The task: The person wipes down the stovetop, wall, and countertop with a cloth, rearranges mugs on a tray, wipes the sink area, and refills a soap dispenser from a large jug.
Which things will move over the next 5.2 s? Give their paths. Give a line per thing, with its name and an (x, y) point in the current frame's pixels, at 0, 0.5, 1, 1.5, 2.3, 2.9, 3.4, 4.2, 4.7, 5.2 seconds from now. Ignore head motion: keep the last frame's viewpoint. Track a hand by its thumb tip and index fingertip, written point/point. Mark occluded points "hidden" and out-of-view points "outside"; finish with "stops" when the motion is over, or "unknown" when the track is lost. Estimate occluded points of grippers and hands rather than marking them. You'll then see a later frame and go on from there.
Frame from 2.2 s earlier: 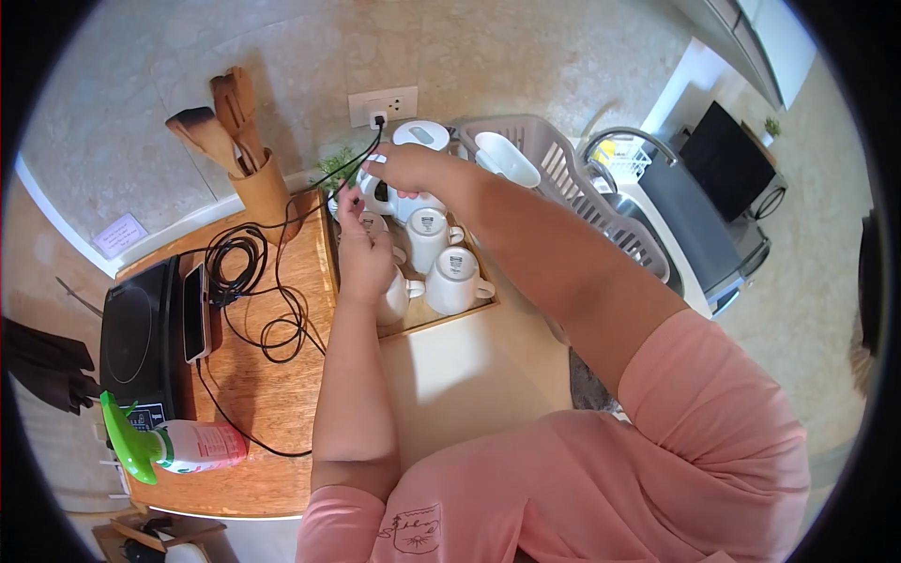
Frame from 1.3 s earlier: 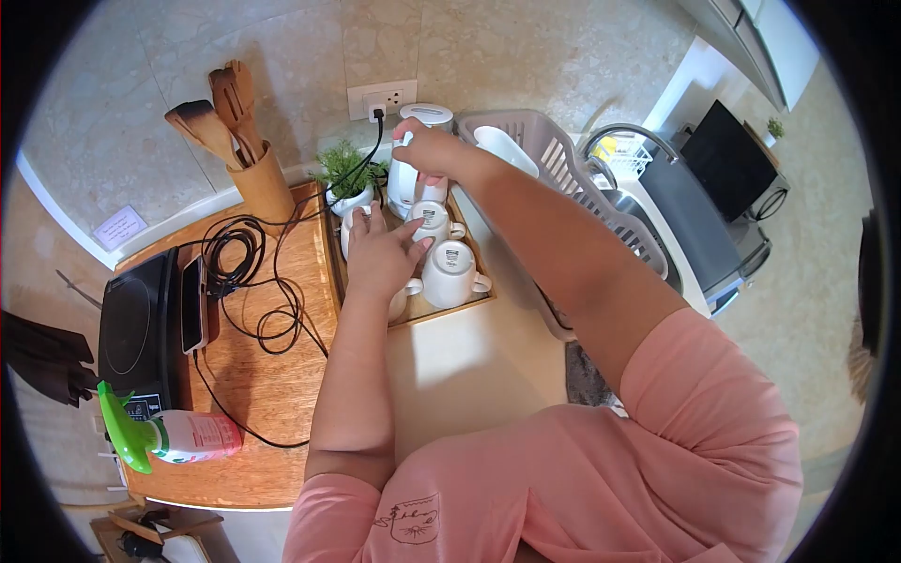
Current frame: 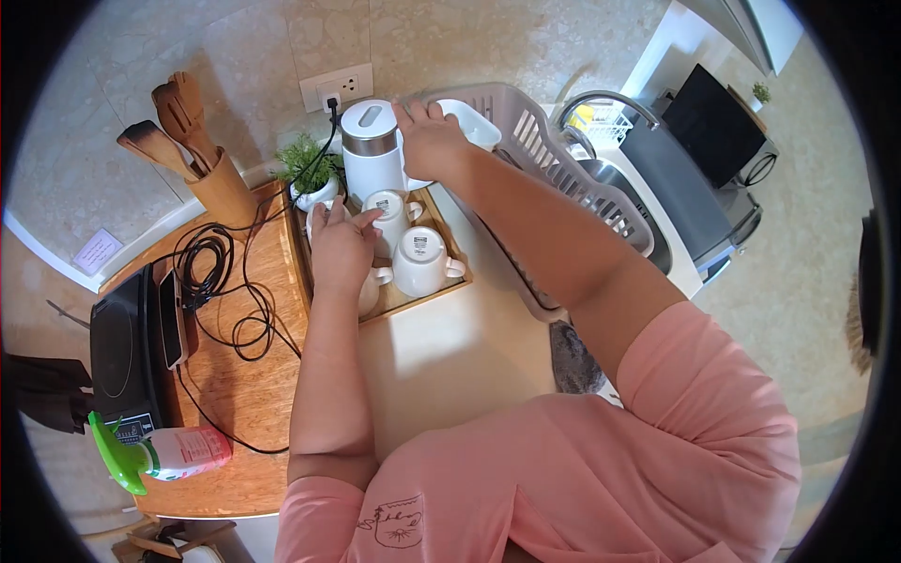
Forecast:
white mug: (321, 218) (340, 225) stops
gray cleaning cloth: (572, 359) (572, 359) (572, 359) (572, 359) (572, 359) (572, 359) (572, 359) (572, 359) (572, 359) (590, 361)
left hand: (368, 232)/(372, 212) (343, 229)/(328, 203) (338, 227)/(310, 194) (343, 233)/(321, 206) (344, 234)/(309, 212) (334, 228)/(294, 217) (367, 282)/(326, 250) (359, 227)/(342, 205) (353, 233)/(324, 202) (310, 404)/(296, 369)
right hand: (417, 148)/(394, 97) (394, 239)/(369, 206) (379, 230)/(397, 192) (384, 233)/(393, 184) (390, 229)/(415, 188) (389, 213)/(425, 172) (410, 279)/(427, 222) (378, 216)/(379, 194) (485, 363)/(465, 348) (556, 361)/(572, 328)

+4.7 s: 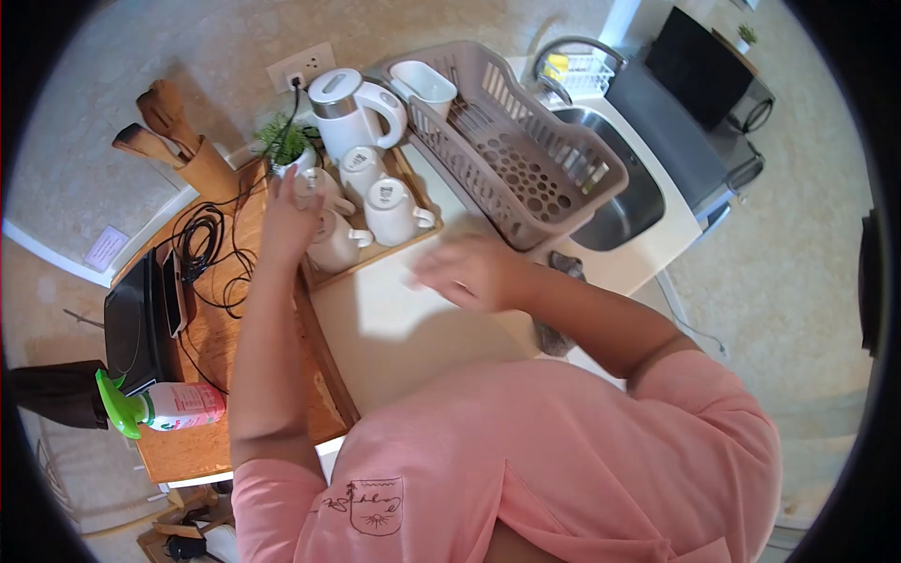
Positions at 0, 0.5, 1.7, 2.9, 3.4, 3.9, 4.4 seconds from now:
gray cleaning cloth: (560, 298) (578, 313) (495, 334) (687, 206) (671, 224) (641, 245) hidden
gray plastic dish rack: (507, 146) (507, 146) (507, 146) (469, 161) (464, 165) (470, 175) (481, 165)
left hand: (318, 191)/(292, 167) (271, 339)/(262, 311) (283, 434)/(277, 409) (549, 242)/(544, 235) (529, 253)/(524, 241) (511, 272)/(506, 268) (525, 243)/(515, 240)
right hand: (438, 299)/(417, 284) (535, 306)/(550, 272) (480, 279)/(477, 255) (666, 192)/(662, 179) (634, 286)/(618, 262) (558, 299)/(523, 292) (581, 290)/(542, 275)

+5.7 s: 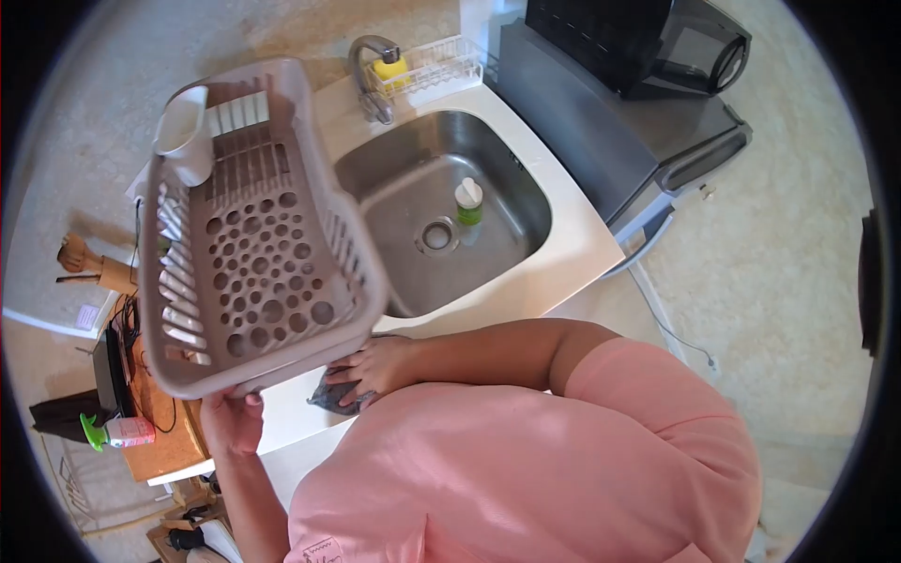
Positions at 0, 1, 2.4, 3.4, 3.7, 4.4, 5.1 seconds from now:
gray cleaning cloth: (339, 390) (316, 317) (330, 142) (401, 178) (447, 252) (369, 339) (384, 330)
gray plastic dish rack: (256, 236) (175, 246) (237, 239) (266, 232) (256, 224) stops
left hand: (228, 376)/(225, 360) (158, 400)/(156, 373) (213, 365)/(223, 352) (263, 347)/(269, 330) (292, 385)/(304, 362) (282, 448)/(287, 420) (314, 431)/(322, 403)
right hand: (367, 404)/(343, 401) (301, 340)/(287, 326) (322, 141)/(320, 134) (397, 166)/(397, 157) (414, 221)/(405, 204) (369, 373)/(359, 342) (398, 372)/(384, 352)

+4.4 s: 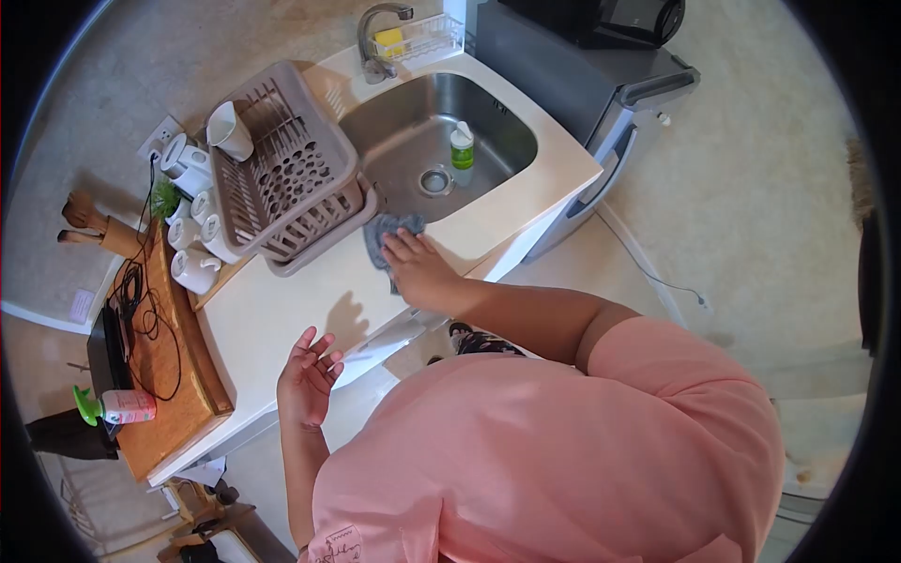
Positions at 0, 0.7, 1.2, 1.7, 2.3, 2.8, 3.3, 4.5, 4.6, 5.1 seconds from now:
gray cleaning cloth: (393, 242) (423, 220) (561, 107) (499, 38) (486, 32) (487, 33) (473, 31) (416, 33) stops
yellow sponge: (389, 41) (389, 41) (389, 41) (392, 34) (400, 36) (413, 110) stops
white wire basket: (421, 39) (421, 39) (421, 39) (421, 39) (421, 39) (420, 40) (453, 73) (447, 164) stops
left hand: (309, 355)/(313, 330) (348, 324)/(353, 299) (440, 188)/(442, 173) (408, 39)/(410, 26) (417, 31)/(403, 21) (415, 48)/(406, 38) (435, 68)/(430, 69) (434, 189)/(434, 186) stops
right hand: (395, 276)/(383, 249) (424, 268)/(408, 253) (542, 140)/(544, 127) (477, 76)/(479, 68) (463, 67)/(465, 59) (475, 70)/(473, 64) (465, 66)/(463, 56) (387, 67)/(380, 66) (384, 68)/(374, 69) (385, 67)/(372, 64)

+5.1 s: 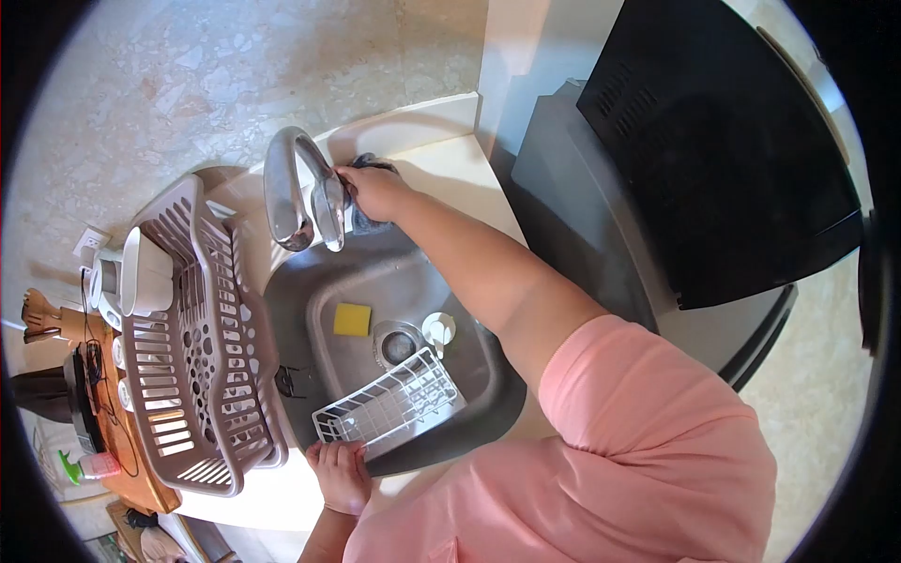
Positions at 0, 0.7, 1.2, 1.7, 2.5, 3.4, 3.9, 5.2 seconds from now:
gray cleaning cloth: (369, 183) (378, 193) (342, 219) (287, 275) (373, 350) stops
white wire basket: (389, 405) (390, 403) (396, 406) (388, 406) (362, 338) (378, 315) (342, 302) (393, 369)
left hand: (358, 451)/(359, 446) (358, 449)/(359, 447) (360, 451)/(360, 447) (356, 451)/(356, 448) (323, 379)/(332, 363) (328, 358)/(342, 342) (302, 363)/(312, 344) (406, 499)/(420, 475)
right hand: (350, 186)/(336, 172) (363, 225)/(353, 219) (331, 248)/(322, 248) (282, 286)/(271, 287) (323, 227)/(321, 239) (322, 304)/(325, 297) (365, 316)/(357, 312) (472, 349)/(473, 339)

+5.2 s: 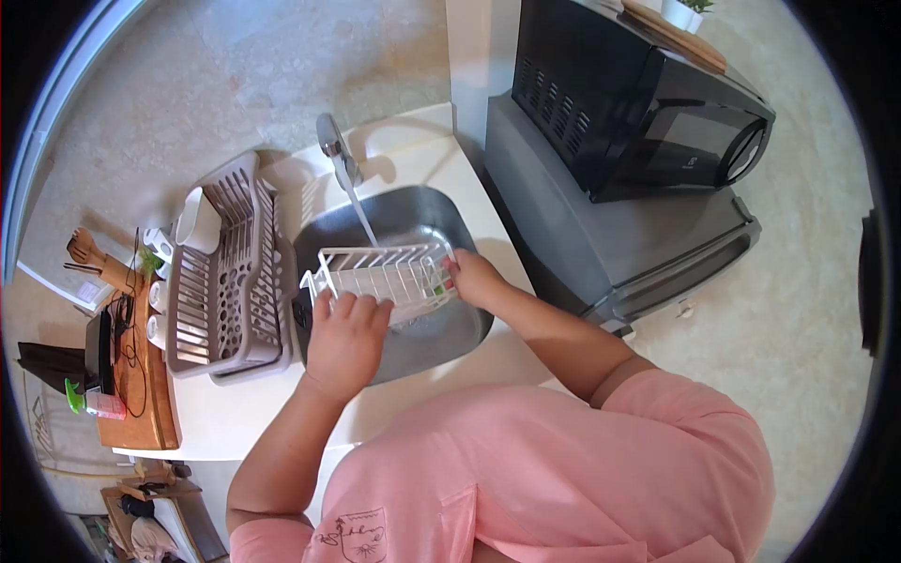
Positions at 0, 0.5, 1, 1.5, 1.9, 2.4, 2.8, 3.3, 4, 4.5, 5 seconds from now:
white wire basket: (384, 281) (400, 258) (426, 150) (425, 152) (425, 152) (425, 152) (425, 152) (425, 152) (425, 152) (425, 152) hidden
white cabinet door: hidden hidden hidden hidden hidden (415, 457) (415, 457) (443, 521) (525, 477) (517, 422) (517, 422)
left hand: (375, 328)/(388, 305) (395, 325)/(414, 301) (356, 352)/(344, 325) (357, 352)/(356, 335) (350, 352)/(352, 337) (285, 446)/(286, 440) (355, 471)/(342, 446) outside/(420, 555) (352, 509)/(356, 501) (310, 436)/(310, 425) (301, 455)/(285, 444)
right hand: (444, 266)/(448, 265) (440, 301)/(433, 294) (436, 169)/(428, 161) (389, 179)/(357, 164) (388, 195)/(345, 188) (415, 286)/(398, 274) (460, 395)/(440, 386) (430, 527)/(429, 511) (560, 529)/(558, 515) (419, 409)/(408, 391) (416, 378)/(410, 363)

